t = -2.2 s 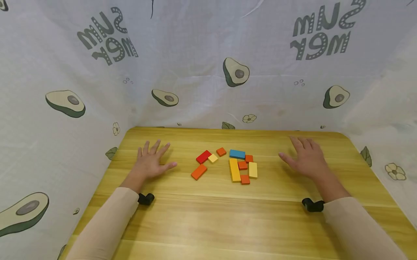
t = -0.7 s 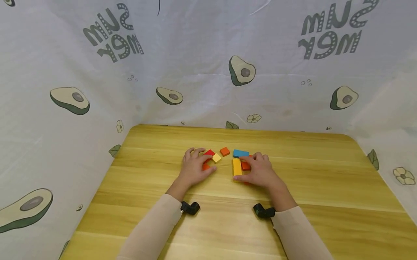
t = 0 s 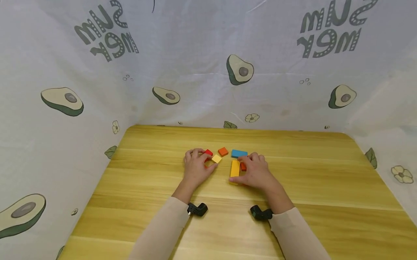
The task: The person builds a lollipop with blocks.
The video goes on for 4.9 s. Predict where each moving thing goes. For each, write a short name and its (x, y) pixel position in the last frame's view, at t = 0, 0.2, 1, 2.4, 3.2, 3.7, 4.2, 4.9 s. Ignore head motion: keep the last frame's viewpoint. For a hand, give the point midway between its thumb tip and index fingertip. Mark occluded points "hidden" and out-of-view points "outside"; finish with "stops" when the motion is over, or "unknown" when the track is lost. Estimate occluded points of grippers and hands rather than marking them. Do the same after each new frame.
long golden-yellow block: (235, 171) (235, 171) (234, 171) (218, 195) stops
small pale yellow square block: (216, 159) (216, 159) (217, 157) (217, 157) (216, 162) (217, 176) (218, 178) (220, 177)
left hand: (222, 162) (223, 163) (223, 160) (223, 160) (222, 164) (222, 177) stops
right hand: (242, 171) (243, 173) (243, 174) (226, 198) (226, 199) (227, 198) (228, 199) (230, 197)

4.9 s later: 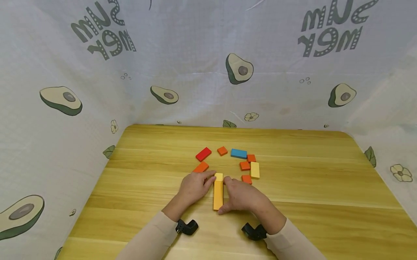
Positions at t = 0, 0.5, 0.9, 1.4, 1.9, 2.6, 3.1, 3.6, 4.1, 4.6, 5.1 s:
pale yellow rectangular block: (255, 170) (255, 170) (255, 170) (255, 170) (255, 170) (255, 169) (256, 170) (257, 168) (258, 163) (237, 162) (220, 172)
left hand: (223, 176) (224, 176) (226, 181) (227, 186) (228, 186) (229, 186) (229, 186) (229, 186) (229, 186) (230, 190) (229, 191)
right hand: (229, 197) (229, 199) (229, 199) (230, 195) (266, 176) (267, 177) (269, 180) (271, 176) (272, 169) (251, 166) (234, 174)

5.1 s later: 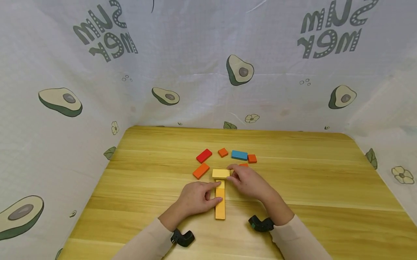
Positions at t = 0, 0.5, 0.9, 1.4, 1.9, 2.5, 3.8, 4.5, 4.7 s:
right hand: (235, 176) (236, 178) (235, 179) (234, 179) (234, 179) (234, 179) (249, 174) (256, 184) (256, 185)

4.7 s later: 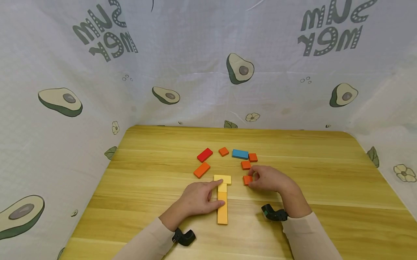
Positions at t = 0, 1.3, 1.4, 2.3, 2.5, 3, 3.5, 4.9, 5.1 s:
small orange square block: (248, 180) (228, 173) (227, 174) (224, 174) (223, 173) (221, 172) stops
right hand: (257, 184) (237, 176) (236, 176) (234, 176) (232, 175) (229, 173) (231, 172) (231, 172) (238, 168)

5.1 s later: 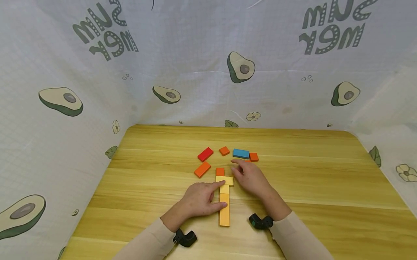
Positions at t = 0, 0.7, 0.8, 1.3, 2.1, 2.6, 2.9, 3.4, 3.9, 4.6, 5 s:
small orange square block: (247, 164) (247, 164) (247, 165) (244, 167) (235, 168) (229, 172) stops
right hand: (239, 167) (251, 166) (253, 166) (253, 171) (245, 172) (240, 174) (239, 175) (240, 172) (240, 171) (246, 165) (251, 161)

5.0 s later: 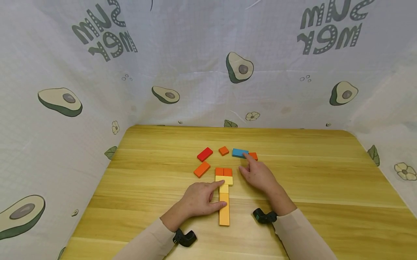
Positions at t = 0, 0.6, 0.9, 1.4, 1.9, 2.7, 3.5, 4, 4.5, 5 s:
blue rectangular block: (240, 153) (240, 154) (239, 156) (239, 156) (239, 156) (238, 156) (241, 168) (239, 170) stops
right hand: (250, 161) (252, 161) (253, 161) (253, 161) (253, 161) (250, 160) (248, 169) (247, 171) stops

